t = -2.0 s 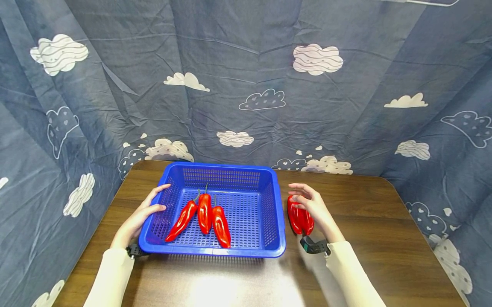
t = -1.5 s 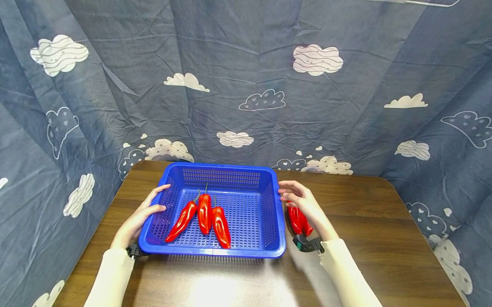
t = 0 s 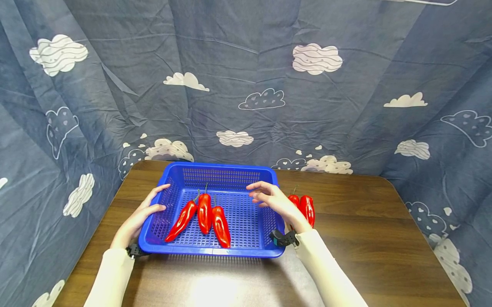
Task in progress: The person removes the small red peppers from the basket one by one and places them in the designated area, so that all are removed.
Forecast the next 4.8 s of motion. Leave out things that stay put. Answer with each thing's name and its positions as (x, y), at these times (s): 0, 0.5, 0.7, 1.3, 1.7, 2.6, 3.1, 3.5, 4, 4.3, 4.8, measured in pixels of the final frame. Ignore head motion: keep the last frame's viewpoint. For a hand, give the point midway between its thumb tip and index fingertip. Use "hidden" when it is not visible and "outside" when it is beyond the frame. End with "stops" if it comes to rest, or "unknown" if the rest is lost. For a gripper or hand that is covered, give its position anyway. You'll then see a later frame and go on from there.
right hand: (258, 191) (249, 192) (246, 192) (238, 193) (234, 195) (228, 206) (225, 210) (225, 212) (226, 213) stops

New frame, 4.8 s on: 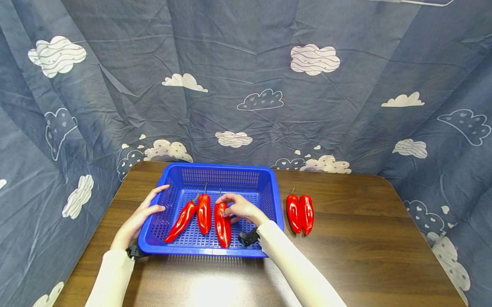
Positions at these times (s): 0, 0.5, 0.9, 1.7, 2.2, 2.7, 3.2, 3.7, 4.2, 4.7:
red pepper: (223, 225) (223, 221) (224, 217) (232, 212) (238, 211) (245, 209) (251, 207) (257, 206) (265, 204) (270, 203)
right hand: (227, 209) (227, 205) (230, 202) (238, 196) (244, 194) (251, 192) (257, 190) (263, 189) (271, 187) (276, 186)

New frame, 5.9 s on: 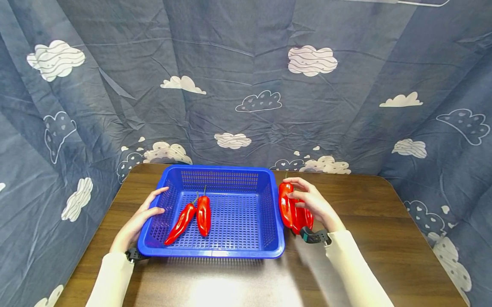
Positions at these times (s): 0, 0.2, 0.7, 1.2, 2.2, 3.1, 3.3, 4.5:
red pepper: (287, 205) (290, 206) (296, 207) (302, 208) (314, 211) (319, 216) stops
right hand: (293, 186) (296, 187) (301, 190) (307, 191) (319, 194) (326, 200) stops

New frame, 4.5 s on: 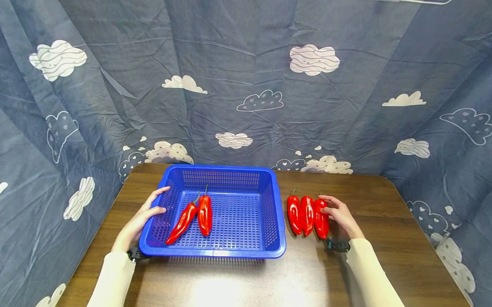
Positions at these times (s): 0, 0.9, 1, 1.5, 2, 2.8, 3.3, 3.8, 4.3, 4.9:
right hand: (326, 202) (327, 203) (328, 202) (333, 198) (324, 193) (302, 190) (290, 187) (279, 187) (268, 187) (256, 191)

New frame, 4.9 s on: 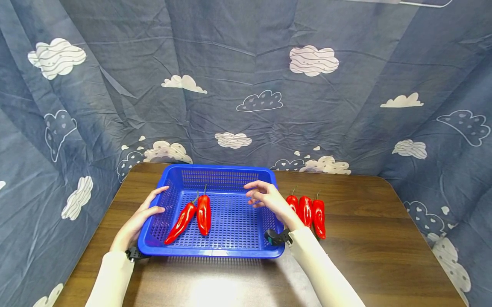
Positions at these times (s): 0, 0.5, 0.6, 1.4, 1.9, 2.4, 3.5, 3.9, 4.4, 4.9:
right hand: (256, 191) (246, 194) (244, 194) (230, 198) (225, 200) (219, 200) (209, 205) (210, 205) (212, 203) (214, 201)

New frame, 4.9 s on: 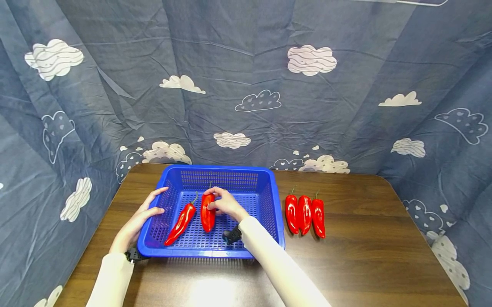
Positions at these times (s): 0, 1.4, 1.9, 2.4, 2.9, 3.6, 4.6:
red pepper: (208, 212) (220, 209) (226, 207) (236, 204) (244, 203) (255, 203) (271, 202)
right hand: (214, 201) (225, 197) (232, 193) (242, 190) (250, 189) (261, 187) (278, 188)

